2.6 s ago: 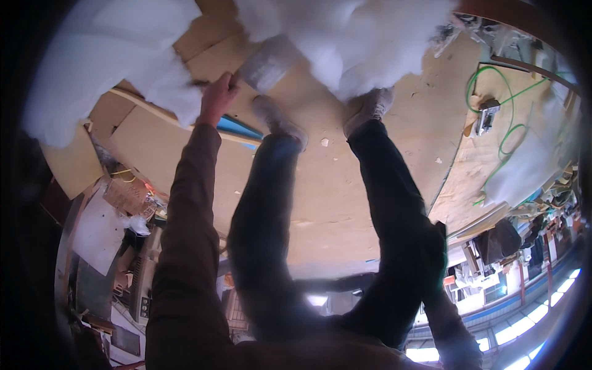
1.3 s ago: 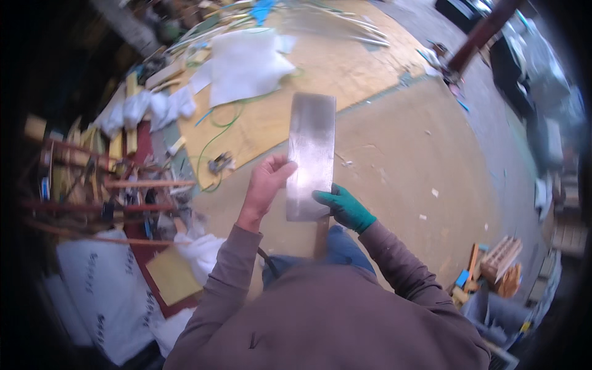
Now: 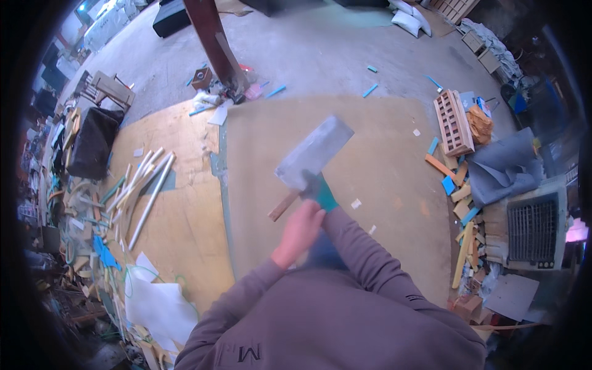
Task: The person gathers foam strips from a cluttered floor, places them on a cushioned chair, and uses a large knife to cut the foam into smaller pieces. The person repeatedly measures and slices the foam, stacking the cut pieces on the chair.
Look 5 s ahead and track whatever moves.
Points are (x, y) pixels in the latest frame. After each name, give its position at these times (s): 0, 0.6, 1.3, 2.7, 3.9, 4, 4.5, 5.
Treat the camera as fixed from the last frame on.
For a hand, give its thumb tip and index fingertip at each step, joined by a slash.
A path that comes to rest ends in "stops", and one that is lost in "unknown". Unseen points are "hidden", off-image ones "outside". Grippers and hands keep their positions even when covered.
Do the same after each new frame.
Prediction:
large cleaver with wooden handle: (313, 155) (316, 60) (331, 10) outside (190, 10) (181, 13) (150, 27) (144, 44)
left hand: (323, 213)/(317, 214) (322, 83)/(318, 88) (258, 54)/(255, 59) (237, 28)/(238, 30) (168, 54)/(171, 54) (175, 49)/(178, 49) (156, 58)/(158, 58) (122, 55)/(123, 56)
right hand: (304, 171)/(303, 162) (309, 71)/(310, 69) (330, 11)/(330, 12) outside (189, 10)/(189, 13) (180, 13)/(180, 16) (150, 26)/(150, 28) (144, 43)/(145, 45)

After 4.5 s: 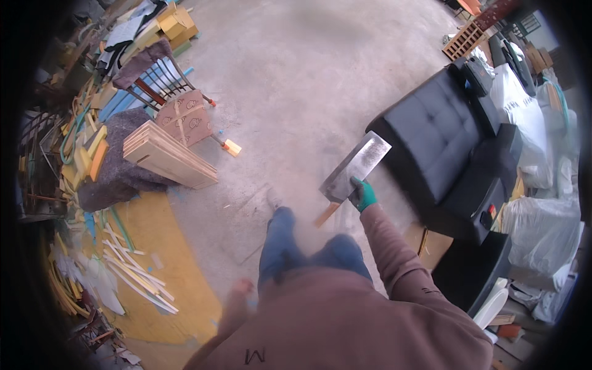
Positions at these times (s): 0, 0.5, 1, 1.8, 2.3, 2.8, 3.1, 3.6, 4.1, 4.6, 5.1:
large cleaver with wooden handle: (354, 168) (326, 128) (309, 144) (321, 76) (315, 137) (342, 85) (333, 86) (325, 140) (362, 96) (319, 135) (279, 58)
left hand: (247, 277)/(248, 281) (226, 165)/(228, 167) (285, 131)/(285, 133) (271, 108)/(273, 111) (272, 116)/(273, 119) (273, 108)/(275, 110) (270, 108)/(272, 110) (275, 113)/(275, 115) (280, 101)/(280, 103) (275, 113)/(276, 117) (229, 129)/(231, 132)
right hand: (352, 176)/(351, 170) (324, 134)/(323, 133) (308, 148)/(308, 149) (324, 86)/(325, 81) (319, 144)/(322, 142) (343, 86)/(345, 85) (334, 98)/(335, 91) (326, 145)/(327, 146) (346, 116)/(349, 114) (321, 137)/(325, 134) (288, 68)/(290, 74)

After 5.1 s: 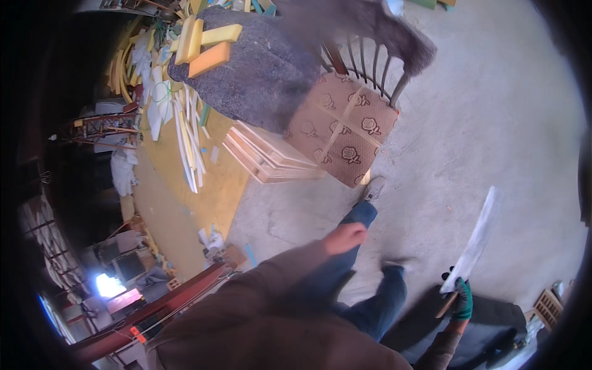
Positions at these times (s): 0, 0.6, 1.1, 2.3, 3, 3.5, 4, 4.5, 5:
large cleaver with wooden handle: (474, 242) (398, 247) (369, 244) (254, 87) (250, 98) (239, 89) (235, 91) stops
stack of short yellow and orange foam blocks: (199, 48) (199, 48) (199, 48) (199, 48) (204, 46) (215, 59) (213, 65) (190, 25) (199, 9)
left hand: (363, 235)/(361, 236) (242, 248)/(242, 248) (215, 210)/(218, 211) (181, 53)/(183, 41) (198, 42)/(208, 30) (207, 72)/(213, 46) (200, 66)/(215, 56) (179, 37)/(189, 22) (194, 10)/(206, 3)
right hand: (455, 276)/(453, 267) (384, 276)/(383, 273) (314, 272)/(324, 264) (222, 104)/(224, 105) (219, 101)/(221, 105) (206, 90)/(214, 95) (199, 69)/(211, 77) (202, 79)/(217, 77) (199, 107)/(207, 106)

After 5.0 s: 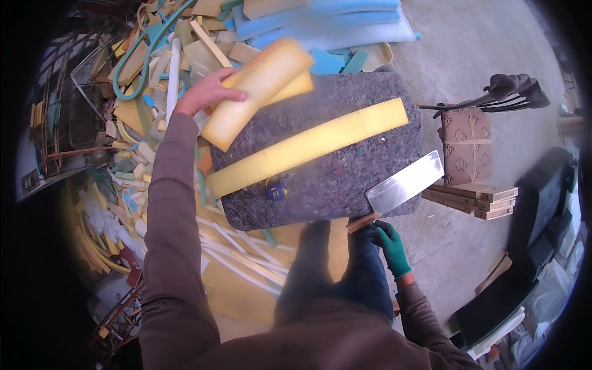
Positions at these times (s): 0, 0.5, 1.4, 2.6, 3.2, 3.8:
stack of short yellow and orange foam blocks: (262, 90) (237, 107) (411, 191) (448, 147) (469, 155) (464, 163)
left hand: (243, 97)/(241, 78) (225, 117)/(224, 109) (407, 209)/(394, 178) (442, 139)/(440, 118) (464, 148)/(462, 133) (470, 134)/(465, 126)
right hand: (378, 230)/(374, 222) (361, 232)/(358, 225) (398, 222)/(408, 201) (447, 159)/(450, 164) (468, 168)/(473, 180) (441, 189)/(450, 187)

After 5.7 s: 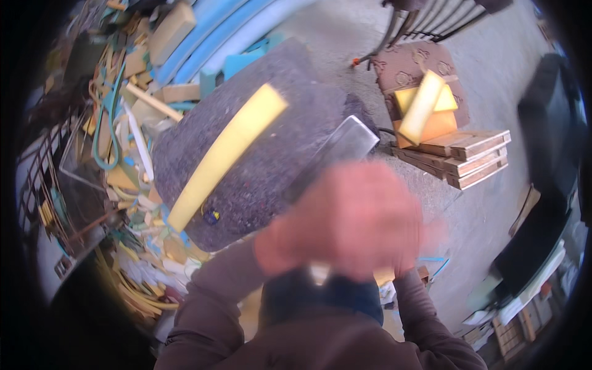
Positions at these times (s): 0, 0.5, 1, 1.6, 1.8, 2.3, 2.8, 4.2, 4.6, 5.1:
long yellow foam strip: (223, 154) (223, 154) (223, 154) (223, 154) (224, 164) (132, 167) (256, 164) (236, 159) stops
blue and yellow tape measure: (212, 216) (212, 216) (231, 232) (233, 249) (237, 255) (203, 250) (195, 238) (333, 232) (372, 221) (367, 212)
left hand: (432, 215)/(447, 202) (237, 223)/(230, 212) (245, 232)/(230, 216) (243, 250)/(241, 242) (244, 256)/(244, 252) (207, 250)/(206, 245) (199, 235)/(198, 234) (348, 227)/(342, 228) (389, 206)/(378, 214) (382, 196)/(372, 200)
right hand: (379, 207)/(374, 203) (307, 241)/(307, 244) (248, 231)/(248, 220) (238, 205)/(225, 188) (219, 181)/(199, 170) (103, 185)/(112, 153) (241, 173)/(251, 184) (494, 202)/(487, 182) (444, 217)/(437, 208) (428, 222)/(421, 214)

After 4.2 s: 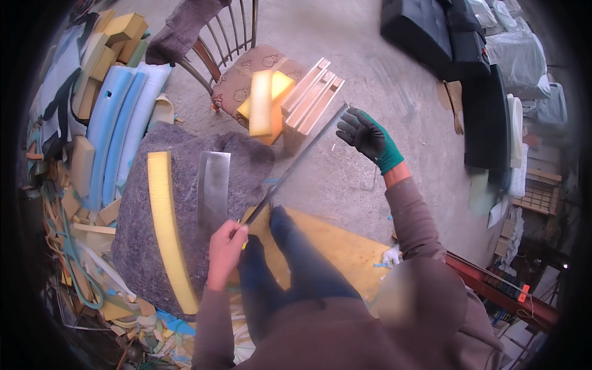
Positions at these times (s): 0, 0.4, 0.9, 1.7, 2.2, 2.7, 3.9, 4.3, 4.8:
blue and yellow tape measure: (240, 240) (262, 208) (257, 205) (245, 186) (242, 183) (238, 185) (160, 299) (157, 286) (154, 281)
left hand: (245, 229)/(244, 233) (260, 193)/(257, 204) (255, 189)/(253, 198) (244, 169)/(241, 177) (240, 167)/(236, 173) (233, 171)/(232, 176) (161, 287)/(159, 286) (156, 267)/(156, 268) (157, 266)/(157, 268)
right hand: (361, 117)/(345, 109) (345, 167)/(336, 165) (333, 182)/(326, 181) (329, 183)/(321, 182) (323, 187)/(315, 187) (299, 202)/(294, 203) (225, 242)/(230, 246) (235, 235)/(233, 237) (246, 230)/(250, 224)

